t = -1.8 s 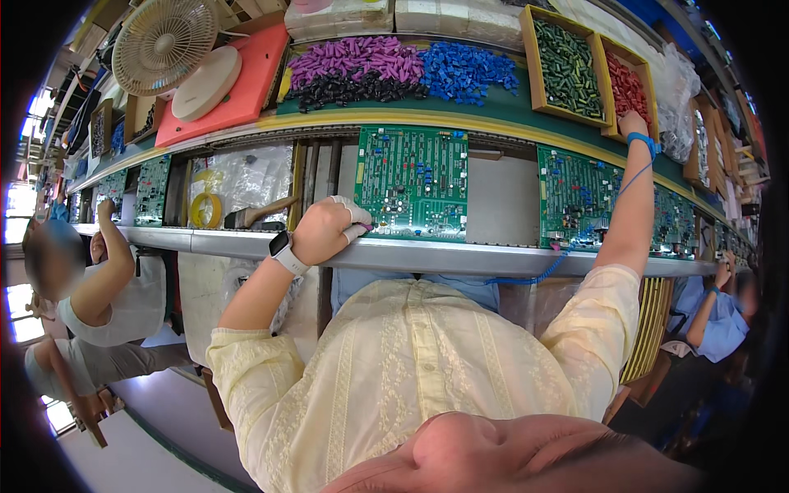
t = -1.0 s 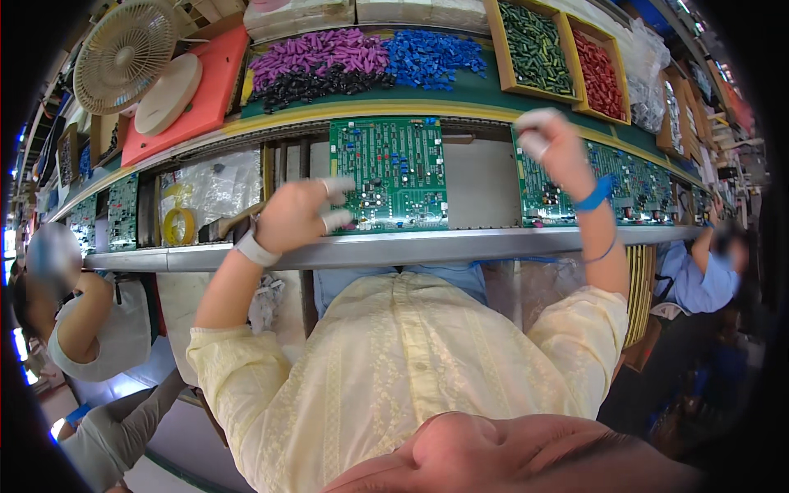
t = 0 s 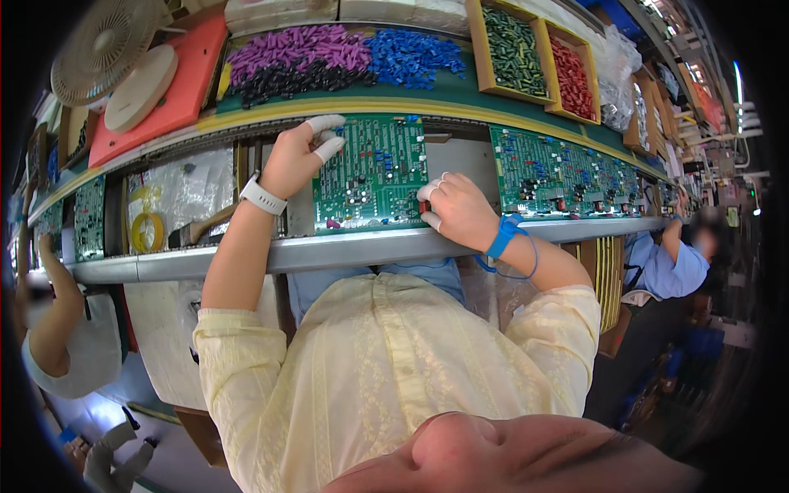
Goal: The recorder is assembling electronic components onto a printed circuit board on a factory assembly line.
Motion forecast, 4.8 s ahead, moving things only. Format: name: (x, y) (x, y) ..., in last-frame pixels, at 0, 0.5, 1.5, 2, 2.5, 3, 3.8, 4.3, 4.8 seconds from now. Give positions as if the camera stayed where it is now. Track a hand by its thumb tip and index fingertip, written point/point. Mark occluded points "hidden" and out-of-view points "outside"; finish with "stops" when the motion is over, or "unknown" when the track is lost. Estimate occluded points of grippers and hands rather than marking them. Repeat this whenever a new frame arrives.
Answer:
dark green capacitors: hidden hidden (476, 74) (380, 156) (371, 173) (370, 177) (373, 183) hidden hidden
left hand: (338, 143)/(339, 122) (327, 138)/(328, 121) (371, 142)/(378, 117) (360, 168)/(374, 151) (351, 189)/(354, 180) (354, 191)/(364, 184) (359, 195)/(373, 183) (335, 177)/(354, 159) (307, 204)/(320, 179)
right hand: (429, 216)/(426, 199) (512, 73)/(517, 65) (477, 81)/(473, 73) (385, 159)/(373, 153) (383, 174)/(379, 166) (380, 176)/(375, 169) (381, 180)/(377, 173) (573, 245)/(571, 236) (520, 278)/(532, 274)

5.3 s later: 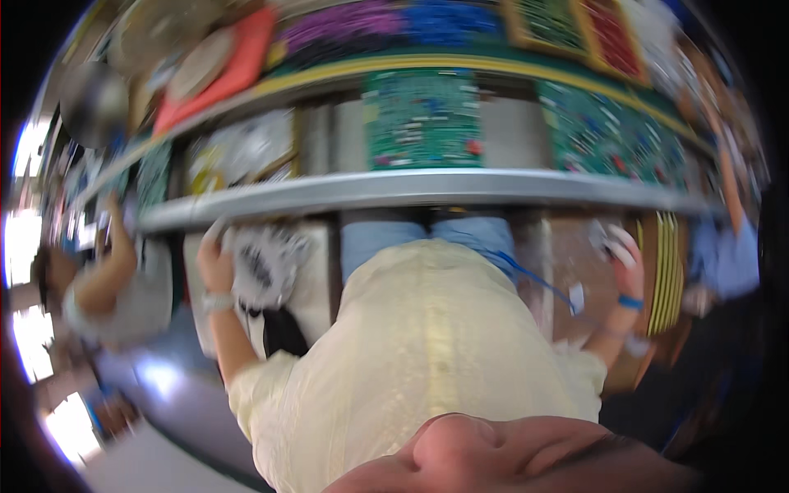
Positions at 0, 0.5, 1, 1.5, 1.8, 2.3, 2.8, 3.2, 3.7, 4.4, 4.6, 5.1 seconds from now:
green printed circuit board: (423, 120) (423, 120) (423, 120) (423, 120) (423, 120) (423, 120) (423, 120) (423, 120) (423, 120) (423, 120) (426, 116) (442, 118)
metal heat sink with transistor: (602, 239) (515, 132) (487, 117) (476, 93) (463, 118) (456, 129) (455, 134) (461, 128) stops
small black and silver component: hidden hidden hidden hidden (229, 254) (351, 145) (381, 153) (382, 156) (384, 161) (383, 159) hidden hidden
left hand: (228, 238)/(221, 223) (262, 272)/(264, 267) (269, 266)/(268, 260) (257, 273)/(258, 267) (240, 262)/(238, 252) (345, 147)/(350, 130) (379, 160)/(383, 149) (377, 163)/(381, 151) (375, 167)/(381, 155) (373, 162)/(381, 155) (378, 160)/(383, 152) (231, 141)/(226, 123)
right hand: (612, 245)/(606, 229) (529, 148)/(510, 116) (501, 131)/(483, 101) (476, 108)/(466, 86) (467, 128)/(454, 106) (460, 145)/(447, 125) (461, 149)/(448, 131) (442, 175)/(431, 154) (416, 211)/(406, 200) (409, 215)/(399, 205) (400, 216)/(389, 205) (386, 217)/(380, 179)

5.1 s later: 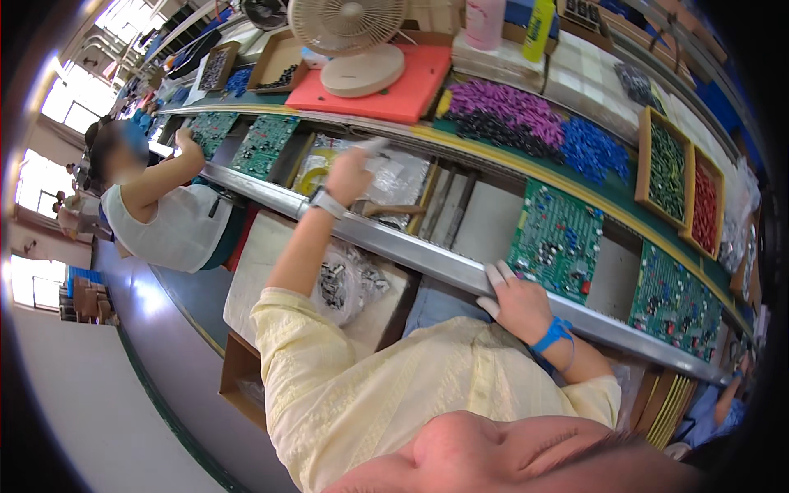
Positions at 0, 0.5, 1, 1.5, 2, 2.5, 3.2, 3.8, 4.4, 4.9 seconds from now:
green printed circuit board: (557, 240) (647, 285) stops
green printed circuit board: (264, 145) (272, 147) (309, 152) (380, 175) (507, 217) (529, 219) stops
small blue capacitor: hidden hidden hidden hidden (597, 179) (592, 200) (514, 207) (512, 208) (513, 217) (513, 217)
small blue capacitor: hidden hidden hidden hidden hidden (582, 162) (512, 163) (505, 202) (505, 207) (507, 209)
left hand: (379, 164)/(381, 144) (241, 150)/(236, 150) (252, 149)/(257, 158) (321, 159)/(324, 176) (447, 198)/(430, 200) (574, 174)/(573, 172) (519, 169)/(527, 163) (502, 204)/(504, 198) (503, 207)/(504, 203) (509, 215)/(511, 209)
right hand: (484, 304)/(494, 271) (541, 300)/(557, 282) (555, 296)/(567, 283) (597, 303)/(604, 302) (591, 187)/(593, 183) (588, 206)/(588, 200) (517, 212)/(510, 208) (516, 218)/(512, 211) (584, 181)/(590, 177) (588, 177)/(592, 176)

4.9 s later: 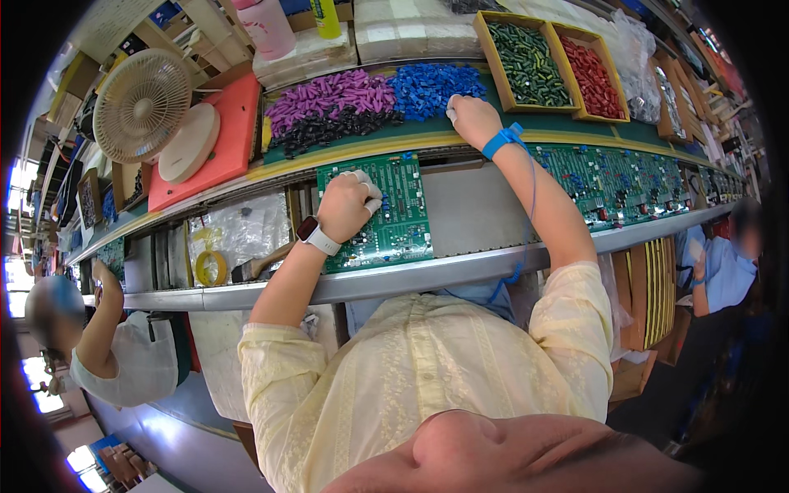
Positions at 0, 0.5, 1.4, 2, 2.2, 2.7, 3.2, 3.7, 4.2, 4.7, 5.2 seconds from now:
red capacitor: hidden hidden hidden hidden hidden hidden hidden (598, 87) (454, 235) stops
purple capacitor: hidden hidden (327, 226) (338, 241) (342, 262) (345, 265) (348, 265) (364, 260) stops
small blue capacitor: (450, 110) (378, 181) (376, 191) (379, 197) (383, 203) stops
left hand: (379, 204)/(377, 197) (320, 102)/(325, 95) (323, 229)/(329, 213) (338, 247)/(337, 235) (339, 263)/(342, 254) (336, 269)/(341, 263) (340, 269)/(345, 265) (360, 269)/(365, 253) (340, 181)/(338, 164) (342, 185)/(341, 169) (344, 188)/(343, 171)
right hand: (448, 116)/(453, 112) (388, 187)/(381, 182) (388, 189)/(379, 190) (389, 193)/(375, 190) (493, 86)/(481, 73) (587, 93)/(589, 88) (581, 87)/(586, 85) (594, 83)/(594, 78) (462, 239)/(450, 223) (458, 242)/(452, 227) (458, 241)/(456, 231)

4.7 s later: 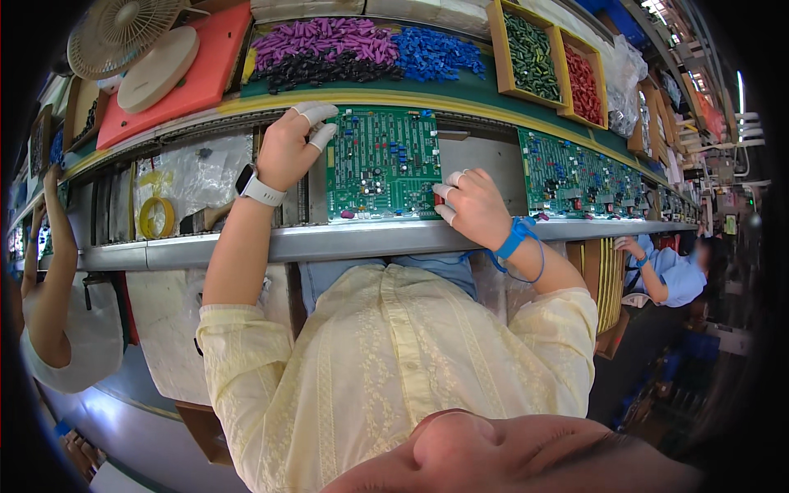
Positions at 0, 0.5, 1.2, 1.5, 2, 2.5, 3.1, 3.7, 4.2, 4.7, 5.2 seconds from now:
dark green capacitors: hidden hidden hidden hidden (516, 62) (414, 138) (380, 155) (381, 166) (379, 170) (379, 178) (370, 168)
left hand: (331, 129)/(334, 111) (332, 132)/(334, 115) (315, 123)/(320, 109) (328, 120)/(334, 107) (371, 137)/(381, 119) (410, 148)/(404, 137) (359, 161)/(361, 148) (368, 180)/(372, 166) (368, 181)/(372, 170) (370, 180)/(375, 172) (360, 167)/(368, 159)
right hand: (442, 208)/(438, 192) (442, 207)/(442, 195) (546, 94)/(543, 89) (520, 73)/(519, 66) (514, 66)/(511, 60) (422, 142)/(414, 129) (398, 161)/(390, 152) (394, 169)/(387, 162) (392, 171)/(391, 167) (452, 174)/(448, 155) (544, 317)/(546, 314)

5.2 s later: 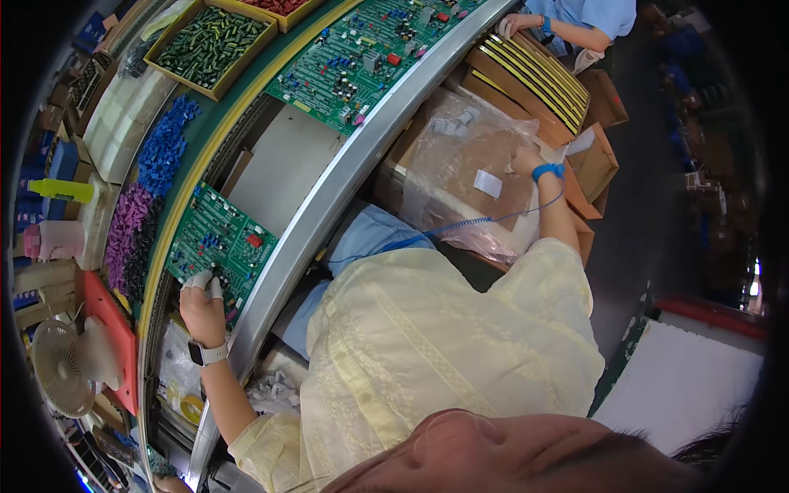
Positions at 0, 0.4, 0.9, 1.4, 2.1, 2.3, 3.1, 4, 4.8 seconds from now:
metal heat sink with transistor: hidden hidden (498, 144) (454, 134) (275, 191) (256, 214) (226, 233) (245, 235) (245, 244)
small black and silver component: hidden hidden hidden hidden hidden hidden hidden (215, 304) (234, 306)
left hand: (212, 282)/(207, 274) (221, 282)/(214, 276) (222, 285)/(216, 280) (225, 284)/(219, 276) (249, 431)/(246, 429) (277, 414)/(278, 412) (273, 416)/(271, 412) (214, 313)/(206, 296) (236, 314)/(231, 305)
right hand: (509, 167)/(510, 162) (461, 141)/(467, 131) (492, 145)/(495, 142) (471, 140)/(444, 129) (298, 190)/(266, 190) (277, 209)/(246, 213) (242, 224)/(219, 220) (256, 237)/(235, 237) (284, 268)/(260, 266)

